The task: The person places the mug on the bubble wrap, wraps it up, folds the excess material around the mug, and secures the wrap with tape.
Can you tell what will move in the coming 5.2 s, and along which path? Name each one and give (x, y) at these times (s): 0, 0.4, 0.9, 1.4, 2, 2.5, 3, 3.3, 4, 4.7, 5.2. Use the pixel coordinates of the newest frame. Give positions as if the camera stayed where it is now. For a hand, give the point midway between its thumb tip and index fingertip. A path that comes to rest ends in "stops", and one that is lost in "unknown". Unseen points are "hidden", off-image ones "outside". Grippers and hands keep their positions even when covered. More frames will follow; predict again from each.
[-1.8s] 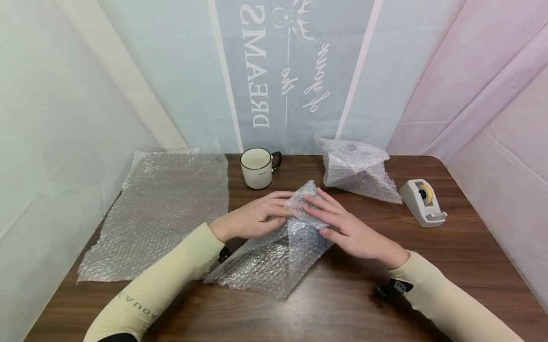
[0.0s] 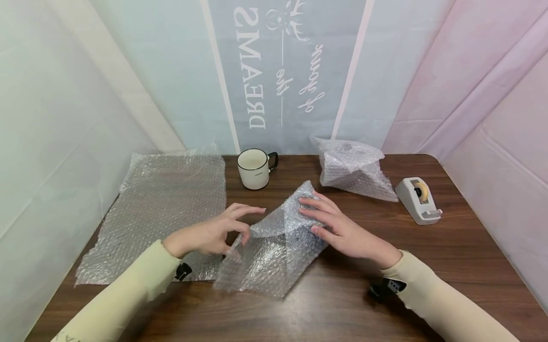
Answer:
blue mug in bubble wrap: (288, 242) (290, 239) (296, 232) (299, 225) (303, 223) (304, 224) (304, 225) (300, 233) stops
left hand: (243, 256) (245, 246) (259, 217) (285, 197) (310, 195) (311, 189) (317, 204) (316, 210) (321, 218) stops

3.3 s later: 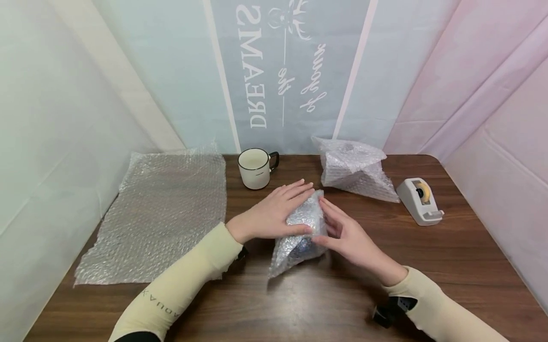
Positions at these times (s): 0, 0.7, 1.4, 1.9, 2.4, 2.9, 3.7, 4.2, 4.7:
strip of clear tape: hidden hidden hidden hidden (434, 199) (439, 213) (401, 226) (328, 210) (321, 208)
right hand: (321, 218) (389, 201) (433, 202) (435, 204) (450, 203) (449, 221) (414, 229) (341, 216) (327, 214)

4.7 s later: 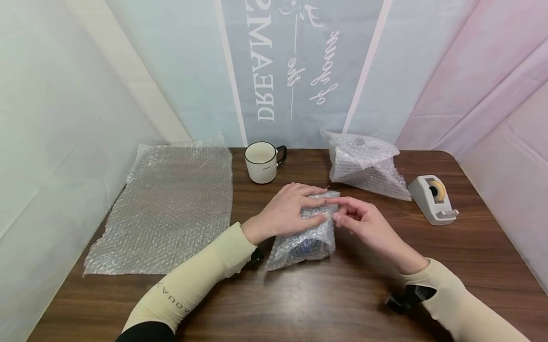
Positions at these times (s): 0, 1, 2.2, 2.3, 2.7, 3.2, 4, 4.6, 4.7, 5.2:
blue mug in bubble wrap: (308, 232) (308, 232) (308, 231) (308, 232) (308, 231) (307, 230) (306, 225) (307, 224) (308, 224) (305, 210)
left hand: (333, 209) (335, 204) (334, 207) (335, 207) (335, 207) (330, 203) (290, 203) (293, 234) (294, 234) (296, 222)
right hand: (336, 211) (338, 216) (340, 227) (340, 226) (338, 227) (336, 231) (339, 236) (327, 245) (327, 244) (323, 227)

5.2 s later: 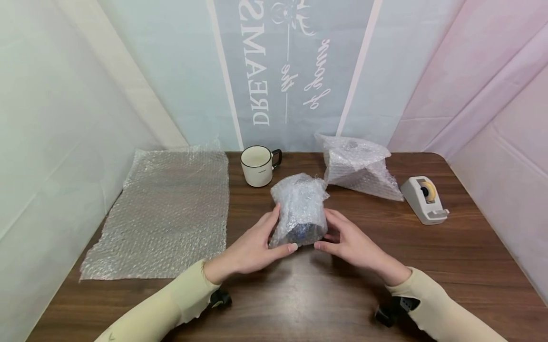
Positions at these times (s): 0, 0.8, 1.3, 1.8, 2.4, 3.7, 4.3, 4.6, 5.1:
blue mug in bubble wrap: (300, 211) (300, 188) (301, 175) (302, 168) stops
square bubble wrap sheet: (165, 212) (165, 212) (165, 212) (165, 212) (165, 212) (167, 213) (187, 224) (199, 230) (216, 239)
left hand: (291, 223) (294, 197) (297, 183) (297, 174) (293, 177) (212, 221) (229, 229) (236, 233) (250, 238)
right hand: (318, 228) (314, 202) (315, 187) (316, 179) (323, 185) (356, 219) stops

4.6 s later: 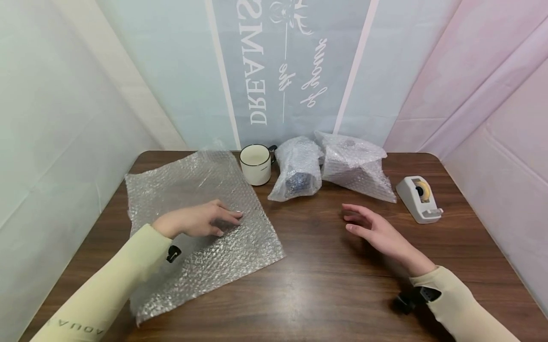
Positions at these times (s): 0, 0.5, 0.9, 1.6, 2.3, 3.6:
square bubble wrap sheet: (196, 229) (213, 237) (228, 241) (264, 257) (292, 259) (299, 260)
left hand: (233, 231) (248, 237) (266, 238) (304, 239) (291, 240) (252, 159)
right hand: (350, 216) (349, 218) (337, 221) (309, 238) (335, 241) (343, 243)

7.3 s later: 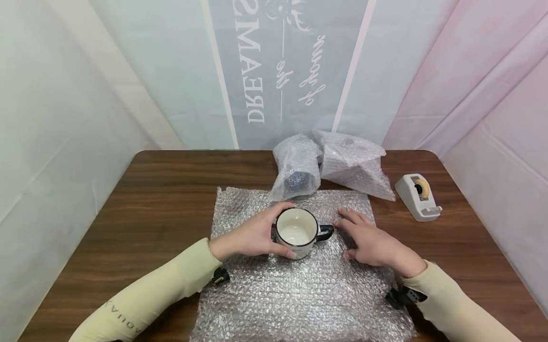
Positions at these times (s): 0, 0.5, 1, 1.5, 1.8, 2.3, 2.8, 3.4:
square bubble wrap sheet: (298, 261) (298, 261) (298, 261) (297, 263) (297, 264) (298, 264) (299, 263) (307, 268)
left hand: (299, 231) (242, 190) (247, 201) (256, 214) (258, 224) (260, 210) (260, 196) (287, 207)

